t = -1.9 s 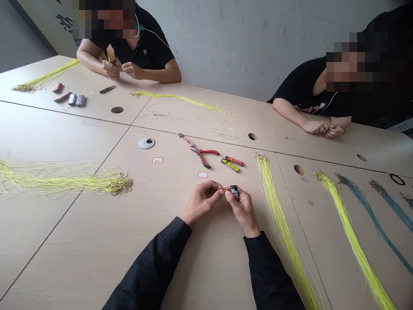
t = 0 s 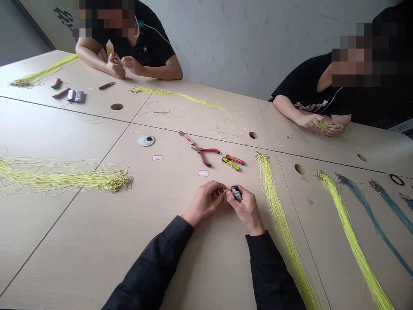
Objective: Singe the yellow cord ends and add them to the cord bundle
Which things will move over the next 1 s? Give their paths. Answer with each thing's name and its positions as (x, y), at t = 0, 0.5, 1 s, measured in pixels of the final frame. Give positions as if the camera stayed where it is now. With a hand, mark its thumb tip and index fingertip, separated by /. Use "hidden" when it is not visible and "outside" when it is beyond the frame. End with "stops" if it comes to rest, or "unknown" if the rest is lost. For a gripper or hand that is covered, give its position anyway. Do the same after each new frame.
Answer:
right hand: (227, 193)/(227, 195) (227, 194)/(228, 196) (233, 186)/(235, 205)

